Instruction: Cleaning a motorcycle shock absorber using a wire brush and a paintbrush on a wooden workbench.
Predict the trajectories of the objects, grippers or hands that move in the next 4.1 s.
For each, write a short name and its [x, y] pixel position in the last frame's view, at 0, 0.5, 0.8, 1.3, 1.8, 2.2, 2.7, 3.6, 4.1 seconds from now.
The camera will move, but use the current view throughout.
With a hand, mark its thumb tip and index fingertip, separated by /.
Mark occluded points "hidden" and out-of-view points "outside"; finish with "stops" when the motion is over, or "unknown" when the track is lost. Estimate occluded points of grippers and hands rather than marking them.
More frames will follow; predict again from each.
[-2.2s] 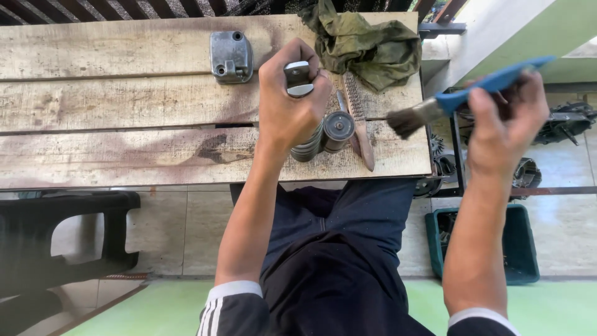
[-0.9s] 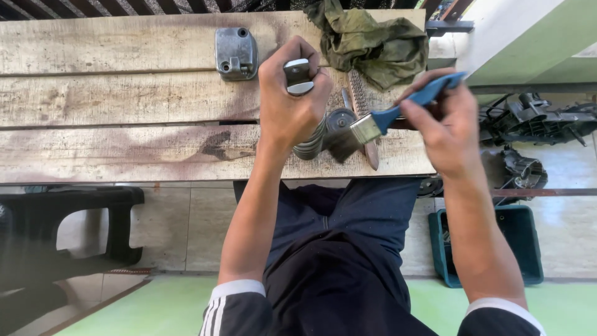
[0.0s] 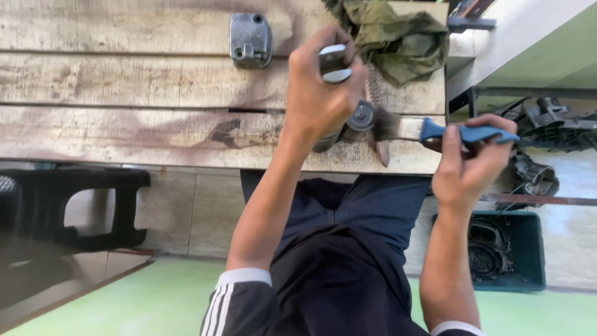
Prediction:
shock absorber with orange collar: [333, 105] [329, 92] [316, 91] [315, 96] [325, 99] [321, 99] [322, 97] [328, 93] [327, 90]
blue-handled paintbrush: [438, 132] [388, 158] [374, 153] [385, 155] [458, 119] [477, 106] [464, 125] [437, 128] [451, 133]
wooden-handled wire brush: [378, 114] [378, 114] [378, 114] [378, 114] [378, 114] [378, 114] [378, 114] [378, 114] [385, 103]
left hand: [354, 63]/[343, 63] [346, 32]/[336, 38] [324, 26]/[313, 35] [319, 30]/[306, 42] [312, 43]/[327, 56] [313, 38]/[334, 45] [324, 60]/[328, 48] [359, 85]/[325, 54] [353, 96]/[316, 53]
right hand: [448, 127]/[465, 125] [376, 178]/[390, 184] [367, 161]/[378, 160] [380, 158]/[389, 152] [436, 129]/[455, 121] [464, 116]/[480, 120] [446, 137]/[462, 134] [428, 146]/[462, 143] [371, 150]/[389, 133]

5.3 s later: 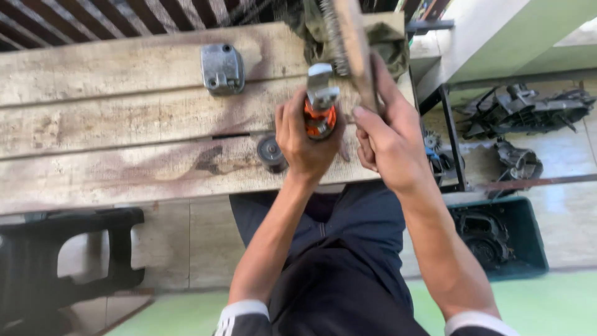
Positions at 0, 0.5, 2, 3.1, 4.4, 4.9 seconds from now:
shock absorber with orange collar: [318, 119] [314, 113] [306, 109] [305, 109] [323, 116] [316, 119]
wooden-handled wire brush: [355, 51] [392, 144] [365, 103] [356, 156] [389, 109] [362, 89]
left hand: [337, 108]/[304, 87] [335, 104]/[304, 79] [330, 103]/[295, 75] [321, 106]/[295, 79] [341, 111]/[315, 85] [339, 120]/[310, 92]
right hand: [361, 120]/[373, 66] [391, 223]/[400, 163] [358, 155]/[375, 102] [347, 217]/[362, 162] [379, 165]/[394, 108] [348, 145]/[362, 96]

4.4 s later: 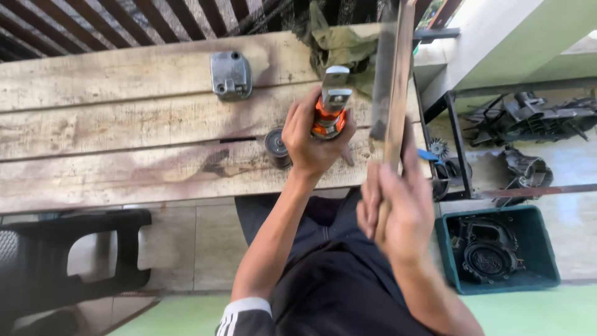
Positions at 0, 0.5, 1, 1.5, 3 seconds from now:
shock absorber with orange collar: [327, 118] [321, 121] [316, 125] [312, 116] [322, 120]
wooden-handled wire brush: [395, 112] [353, 82] [346, 162] [376, 127] [363, 164]
left hand: [346, 112]/[321, 87] [343, 122]/[315, 94] [337, 126]/[313, 98] [336, 116]/[304, 88] [344, 126]/[325, 91]
right hand: [384, 167]/[399, 111] [352, 147]/[367, 99] [333, 217]/[362, 166] [360, 187]/[384, 134] [342, 224]/[377, 171]

